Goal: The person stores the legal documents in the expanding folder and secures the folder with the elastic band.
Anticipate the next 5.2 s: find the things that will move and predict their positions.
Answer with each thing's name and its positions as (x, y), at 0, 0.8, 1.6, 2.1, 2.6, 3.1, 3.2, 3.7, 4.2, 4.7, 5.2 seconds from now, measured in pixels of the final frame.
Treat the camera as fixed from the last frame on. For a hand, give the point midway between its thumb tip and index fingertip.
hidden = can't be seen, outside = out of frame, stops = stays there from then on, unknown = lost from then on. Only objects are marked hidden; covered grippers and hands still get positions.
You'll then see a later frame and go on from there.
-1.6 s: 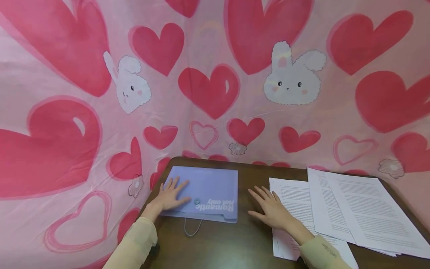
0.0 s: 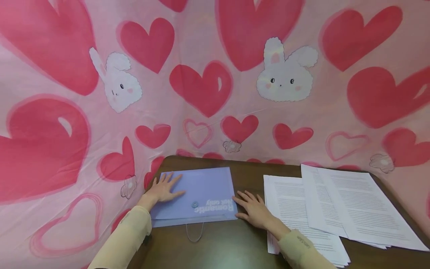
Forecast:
purple expanding folder: (196, 196) (196, 197) (203, 200) (208, 207) (208, 209) (211, 209) (211, 208) (212, 208) stops
left hand: (182, 185) (182, 188) (189, 194) (188, 203) (192, 208) (195, 208) (197, 205) (215, 189) (234, 185) (243, 188) (242, 186)
right hand: (234, 208) (235, 204) (241, 206) (238, 205) (235, 207) (236, 225) (236, 226) (238, 225) (239, 236) stops

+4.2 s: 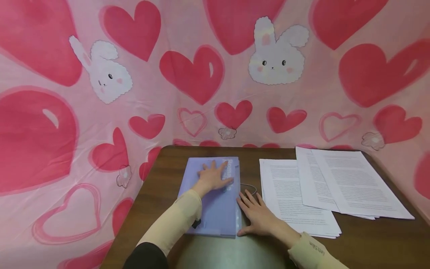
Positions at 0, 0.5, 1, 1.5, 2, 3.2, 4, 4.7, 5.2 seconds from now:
left hand: (230, 171) (240, 174) (238, 172) (234, 169) (235, 165) (217, 156) (209, 153) (203, 152) (199, 153)

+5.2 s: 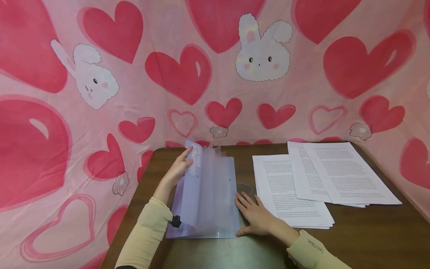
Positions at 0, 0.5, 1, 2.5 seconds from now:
right hand: (235, 219) (237, 209) (288, 176) (379, 190)

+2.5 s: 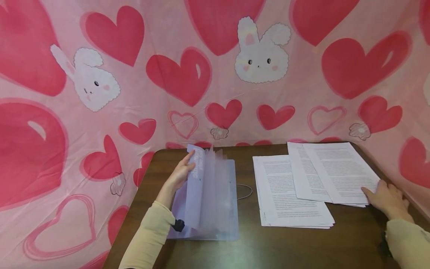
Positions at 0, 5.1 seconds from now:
stack of printed documents: (343, 172) (326, 166)
right hand: (379, 190) (357, 176)

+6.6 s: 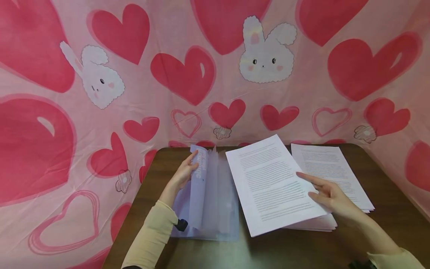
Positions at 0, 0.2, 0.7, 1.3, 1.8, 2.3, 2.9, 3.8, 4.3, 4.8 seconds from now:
stack of printed documents: (270, 185) (264, 186) (252, 188) (243, 184) (237, 186) (232, 188) (232, 191) (229, 190) stops
right hand: (303, 185) (296, 187) (280, 188) (267, 186) (261, 192) (251, 198) (251, 190) (245, 188) (239, 186) (236, 186)

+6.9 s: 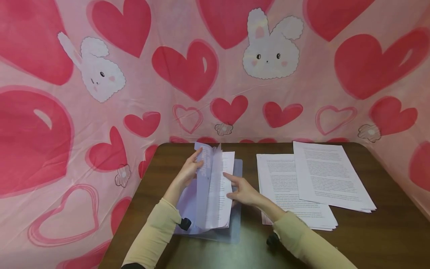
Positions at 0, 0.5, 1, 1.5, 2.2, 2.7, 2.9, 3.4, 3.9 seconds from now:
right hand: (225, 186) (219, 187) (224, 187) (258, 179) (327, 164) (346, 175) (352, 182) (355, 187) (356, 188)

